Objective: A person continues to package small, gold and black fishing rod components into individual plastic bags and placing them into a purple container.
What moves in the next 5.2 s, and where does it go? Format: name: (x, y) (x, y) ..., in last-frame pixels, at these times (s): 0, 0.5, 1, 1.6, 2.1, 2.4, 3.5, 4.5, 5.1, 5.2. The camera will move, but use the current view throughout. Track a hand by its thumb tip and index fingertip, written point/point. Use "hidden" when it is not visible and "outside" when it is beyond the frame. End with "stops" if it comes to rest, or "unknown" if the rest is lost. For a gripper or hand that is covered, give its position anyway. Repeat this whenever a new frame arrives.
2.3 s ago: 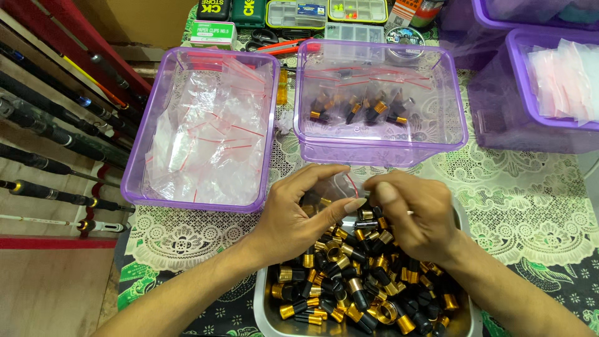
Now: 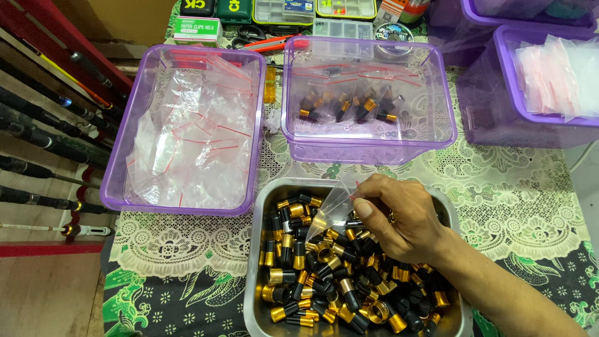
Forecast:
small clear zip bag with red seal: (333, 212) (334, 212) (332, 215) (350, 198) (351, 200) (342, 198) (326, 185) (333, 192) stops
wide gold and black rod cap: hidden hidden hidden hidden hidden hidden hidden (357, 182) (315, 205) (315, 205)
right hand: (361, 201)/(352, 200) (362, 201)/(353, 199) (359, 205)/(352, 203) (358, 203)/(354, 201) (360, 201)/(357, 201) (365, 202)/(361, 193) (333, 236)/(342, 222) (359, 195)/(372, 176) (350, 203)/(342, 190) (347, 206)/(338, 193)

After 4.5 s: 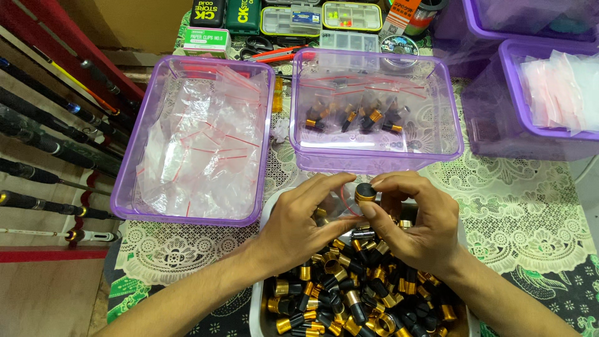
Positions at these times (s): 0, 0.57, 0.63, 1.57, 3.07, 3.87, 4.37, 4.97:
small clear zip bag with red seal: (341, 202) (338, 205) (337, 205) (351, 199) (348, 209) (367, 224) (384, 113) (403, 120)
wide gold and black rod cap: (365, 192) (323, 215) (322, 215) hidden hidden hidden (355, 134) (394, 132)
left hand: (361, 223)/(353, 177) (359, 219)/(356, 177) (360, 222)/(355, 177) (357, 204)/(361, 191) (342, 200)/(348, 214) (350, 224)/(349, 214) (388, 93)/(370, 101) (379, 114)/(399, 110)
right hand: (366, 205)/(380, 186) (358, 214)/(350, 200) (355, 216)/(346, 203) (374, 199)/(368, 194) (361, 206)/(359, 206) (376, 206)/(363, 209) (340, 234)/(344, 231) (341, 232)/(346, 229)

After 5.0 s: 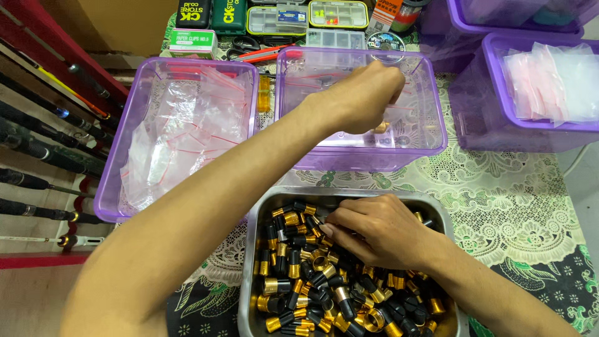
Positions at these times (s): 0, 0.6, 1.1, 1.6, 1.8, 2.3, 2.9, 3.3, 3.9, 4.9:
small clear zip bag with red seal: (386, 116) (388, 113) (390, 128) (400, 98) (382, 108) stops
small clear zip bag with red seal: hidden hidden hidden hidden hidden hidden hidden (196, 147) (185, 131) (356, 230)
left hand: (365, 110)/(384, 106) (361, 101)/(387, 101) (385, 108)/(387, 111) (382, 140)/(391, 132) (382, 131)/(393, 133) (296, 136)/(290, 133) (229, 172)/(213, 146) (198, 150)/(181, 171) (191, 117)/(195, 123) (361, 207)/(383, 219)
right hand: (326, 228)/(332, 226) (326, 228)/(335, 225) (327, 228)/(334, 227) (327, 227)/(333, 228) (328, 228)/(333, 229) (326, 230)/(336, 229) (325, 228)/(332, 227) (325, 228)/(332, 228) (325, 228)/(334, 228) (345, 240)/(339, 201)

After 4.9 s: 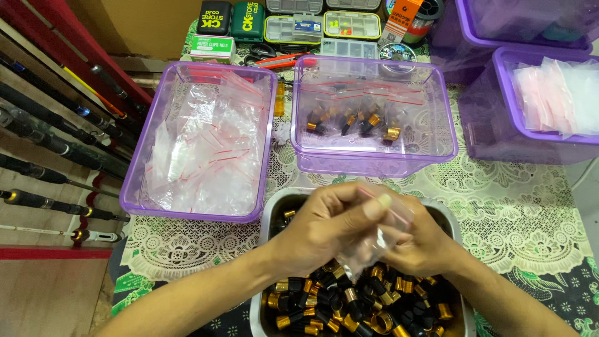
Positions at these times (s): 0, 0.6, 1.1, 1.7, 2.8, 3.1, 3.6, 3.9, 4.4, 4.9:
small clear zip bag with red seal: (373, 229) (388, 271) (384, 259) (387, 276) (349, 200) (349, 196) (363, 203) (363, 193) (347, 201) (336, 200)
left hand: (379, 208)/(399, 220) (401, 257)/(407, 269) (396, 250)/(400, 257) (394, 270)/(403, 271) (355, 213)/(355, 204) (352, 201)/(349, 200) (353, 199)/(354, 211) (349, 191)/(353, 201) (369, 225)/(349, 165) (362, 215)/(351, 175)
right hand: (358, 242)/(354, 204) (364, 265)/(345, 239) (352, 237)/(347, 226) (351, 252)/(341, 229) (369, 189)/(363, 184) (367, 187)/(364, 180) (380, 185)/(381, 203) (409, 181)/(391, 172) (397, 210)/(360, 193) (385, 220)/(351, 192)

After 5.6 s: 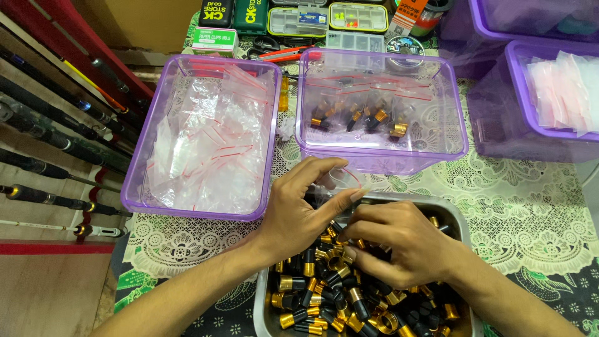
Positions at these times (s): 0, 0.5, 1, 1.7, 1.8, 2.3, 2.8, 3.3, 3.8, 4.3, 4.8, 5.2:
small clear zip bag with red seal: (337, 186) (338, 187) (338, 187) (338, 185) (340, 186) (347, 194) (345, 194) (349, 194) (353, 191) (359, 193) (364, 195) (367, 192)
slim gold and black rod cap: hidden hidden hidden (371, 190) (380, 175) (385, 180) (368, 186) (337, 199) (346, 200) (350, 200) (360, 202) (360, 203)
left hand: (357, 193)/(347, 164) (359, 196)/(349, 165) (360, 199)/(349, 162) (359, 199)/(345, 160) (361, 203)/(347, 162) (370, 217)/(359, 172) (366, 211)/(357, 171) (364, 208)/(357, 172) (370, 226)/(359, 166) (369, 219)/(369, 191) (360, 197)/(364, 185) (349, 186)/(360, 176)
right hand: (347, 250)/(345, 244) (357, 274)/(338, 249) (351, 259)/(337, 244) (368, 198)/(376, 181) (383, 187)/(396, 168) (389, 192)/(405, 183) (380, 191)/(381, 181) (378, 200)/(379, 183) (384, 203)/(379, 201) (393, 196)/(388, 195) (395, 193)/(387, 191) (405, 188)/(397, 186)

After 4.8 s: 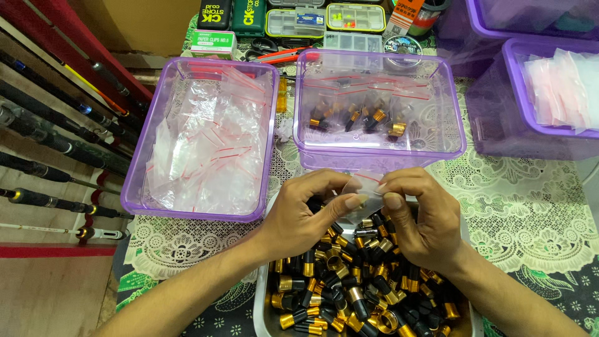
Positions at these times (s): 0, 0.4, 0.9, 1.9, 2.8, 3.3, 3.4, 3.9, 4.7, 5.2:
small clear zip bag with red seal: (361, 195) (364, 191) (358, 201) (362, 200) (359, 210) (354, 204) (353, 203) (356, 206) (368, 211) (362, 104)
slim gold and black rod cap: (358, 201) (358, 203) (354, 213) (361, 206) (353, 209) (348, 211) (348, 211) (348, 214) (365, 217) (361, 114)
left hand: (357, 196)/(361, 185) (346, 186)/(358, 176) (353, 192)/(359, 183) (348, 185)/(356, 188) (356, 201)/(362, 208) (342, 188)/(347, 195) (341, 188)/(346, 195) (347, 195)/(349, 195) (354, 198)/(358, 188) (358, 94)/(357, 93)
right hand: (392, 193)/(384, 190) (403, 188)/(395, 185) (381, 202)/(374, 198) (381, 194)/(389, 185) (364, 207)/(362, 205) (374, 202)/(375, 201) (374, 201)/(377, 200) (380, 203)/(379, 207) (354, 223)/(354, 221) (346, 226)/(358, 230)

